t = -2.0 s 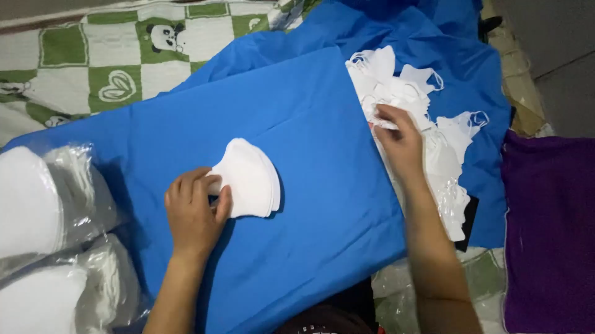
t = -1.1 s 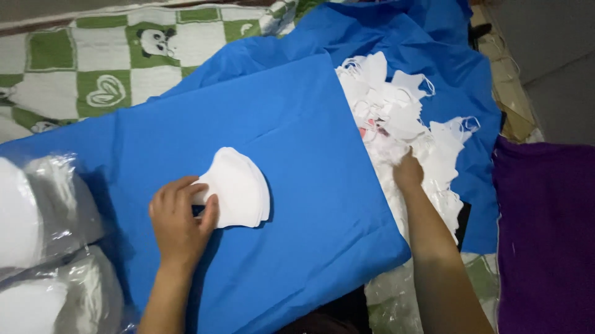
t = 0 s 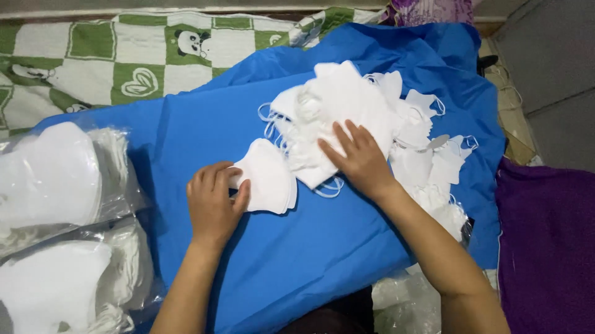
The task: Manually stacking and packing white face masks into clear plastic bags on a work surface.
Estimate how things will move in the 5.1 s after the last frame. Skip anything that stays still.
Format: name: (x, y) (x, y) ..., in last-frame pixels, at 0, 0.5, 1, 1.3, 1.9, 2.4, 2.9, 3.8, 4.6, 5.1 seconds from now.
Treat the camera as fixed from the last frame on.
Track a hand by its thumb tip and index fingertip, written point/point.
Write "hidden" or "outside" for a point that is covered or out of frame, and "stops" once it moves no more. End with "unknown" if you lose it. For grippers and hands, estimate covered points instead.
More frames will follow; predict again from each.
loose bunch of white masks: (335, 116) (338, 102) stops
single white face mask: (314, 172) (320, 151) (322, 160) (320, 158) (334, 177) (286, 195) (264, 207) (257, 177) stops
left hand: (245, 180)/(238, 173) (243, 180)/(236, 173) (241, 179)/(234, 173) (242, 179)/(234, 172) (245, 188)/(232, 173) (263, 208)/(266, 194) (242, 207)/(243, 187) (207, 193)/(207, 169) (212, 193)/(209, 168) (223, 189)/(196, 150)
right hand: (333, 150)/(319, 141) (345, 168)/(327, 122) (365, 107)/(371, 89) (311, 185)/(317, 164) (347, 179)/(345, 173) (310, 194)/(310, 170) (278, 202)/(282, 154) (275, 170)/(274, 152) (280, 168)/(280, 149) (374, 135)/(385, 124)

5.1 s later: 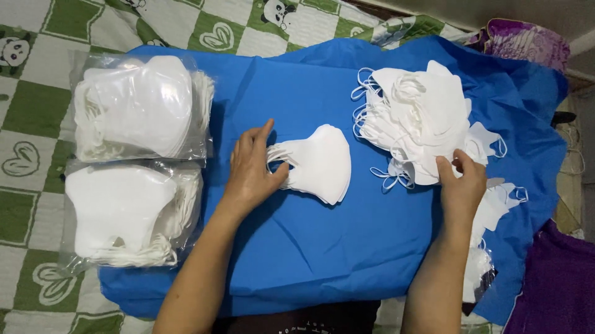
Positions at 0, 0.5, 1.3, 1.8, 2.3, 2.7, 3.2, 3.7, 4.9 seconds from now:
single white face mask: hidden hidden hidden hidden hidden (435, 101) (433, 102) (346, 173) (317, 163)
left hand: (284, 166)/(271, 122) (298, 160)/(271, 123) (304, 163)/(273, 128) (300, 162)/(274, 128) (302, 161)/(274, 129) (302, 162)/(274, 130) (302, 162)/(273, 129) (292, 197)/(314, 154) (287, 162)/(287, 138)
right hand: (441, 159)/(455, 151) (440, 154)/(450, 145) (439, 149)/(446, 144) (447, 152)/(445, 146) (441, 130)/(455, 113) (441, 128)/(440, 115) (449, 119)/(447, 119) (387, 209)/(389, 205) (339, 167)/(348, 144)

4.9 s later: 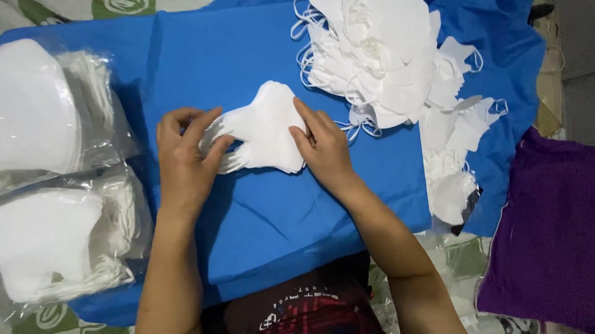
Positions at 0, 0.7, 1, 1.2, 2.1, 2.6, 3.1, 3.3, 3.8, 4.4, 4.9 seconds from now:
neat stack of white masks: (268, 130) (268, 130) (271, 136) (271, 136) (271, 136) (271, 136) (271, 136) (271, 130) (272, 131) (272, 154) (273, 154)
single white face mask: hidden hidden hidden hidden (359, 58) (270, 128) (269, 128) (271, 129) (275, 130) hidden hidden
left hand: (229, 137)/(218, 109) (248, 142)/(240, 111) (244, 144)/(238, 116) (243, 143)/(239, 116) (230, 138)/(214, 99) (235, 150)/(216, 107) (228, 134)/(220, 120) (243, 122)/(221, 100) (270, 135)/(247, 110) (267, 161)/(258, 121) (264, 169)/(263, 123)
right hand: (294, 127)/(297, 99) (292, 129)/(301, 96) (378, 95)/(387, 71) (416, 68)/(436, 32) (403, 82)/(403, 72) (310, 163)/(304, 155) (303, 170)/(291, 154) (293, 154)/(307, 113) (283, 152)/(306, 100) (285, 164)/(324, 108) (278, 187)/(302, 113)

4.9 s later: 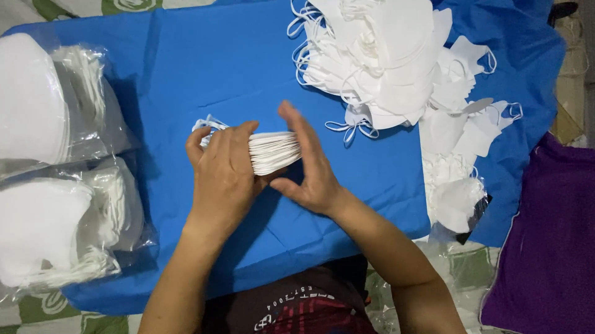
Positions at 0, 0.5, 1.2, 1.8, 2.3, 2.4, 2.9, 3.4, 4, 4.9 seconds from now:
neat stack of white masks: (266, 152) (266, 157) (268, 157) (268, 173) (267, 181) stops
clear plastic bag: hidden hidden hidden hidden hidden (455, 210) (455, 210) (454, 214) (519, 198) (245, 176)
left hand: (257, 168)/(254, 121) (257, 164)/(256, 132) (264, 161)/(257, 133) (254, 193)/(241, 148) (248, 182)/(239, 174) (249, 180)/(238, 174) (239, 207)/(240, 156) (234, 199)/(235, 159) (232, 199)/(221, 147) (224, 187)/(240, 151)
right hand: (266, 186)/(293, 111) (258, 198)/(281, 130) (262, 191)/(288, 139) (290, 169)/(291, 144) (282, 168)/(294, 135) (285, 173)/(301, 136) (445, 216)/(460, 205) (423, 222)/(428, 225) (531, 226)/(524, 220) (386, 160)/(390, 109)

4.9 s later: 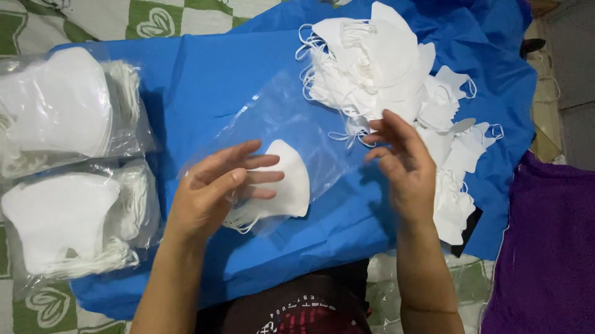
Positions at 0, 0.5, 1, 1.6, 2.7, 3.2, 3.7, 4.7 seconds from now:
clear plastic bag: (274, 148) (254, 92) (226, 96) (237, 82) (236, 79) (237, 83) (238, 88) (239, 93)
left hand: (244, 174)/(258, 146) (320, 190)/(306, 148) (226, 125)/(235, 130) (227, 141)/(225, 144) (224, 133)/(248, 131) (204, 145)/(225, 137) (199, 144)/(210, 139) (278, 180)/(257, 157)
right hand: (383, 153)/(385, 114) (308, 127)/(351, 85) (303, 120)/(299, 82) (288, 122)/(285, 119) (282, 119)/(266, 120) (299, 122)/(284, 123) (301, 120)/(285, 121) (288, 171)/(291, 143)

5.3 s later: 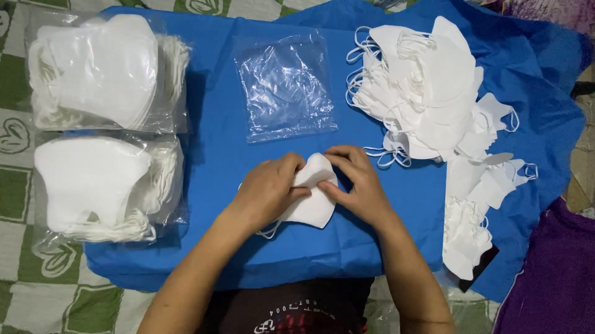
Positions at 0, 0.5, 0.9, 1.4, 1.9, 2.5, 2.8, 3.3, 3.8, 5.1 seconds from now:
neat stack of white masks: (307, 193) (307, 189) (342, 182) (329, 218) (298, 238) (287, 176) (289, 171) (289, 169) (290, 166) (293, 143)
clear plastic bag: (285, 88) (285, 88) (285, 88) (285, 91) (283, 101) (283, 96) (281, 95) (278, 91) (277, 96) (283, 88)
left hand: (306, 192)/(298, 170) (314, 193)/(306, 169) (284, 144)/(282, 131) (282, 137)/(285, 120) (283, 140)/(285, 129) (280, 136)/(285, 131) (282, 130)/(284, 125) (283, 129)/(284, 123) (266, 143)/(271, 129) (256, 136)/(258, 136)
right hand: (316, 185)/(320, 158) (326, 183)/(324, 168) (377, 164)/(381, 149) (358, 190)/(355, 171) (316, 201)/(302, 187) (302, 160)/(300, 147) (304, 156)/(305, 132) (304, 156)/(300, 139) (298, 177)/(301, 141) (283, 168)/(274, 142)

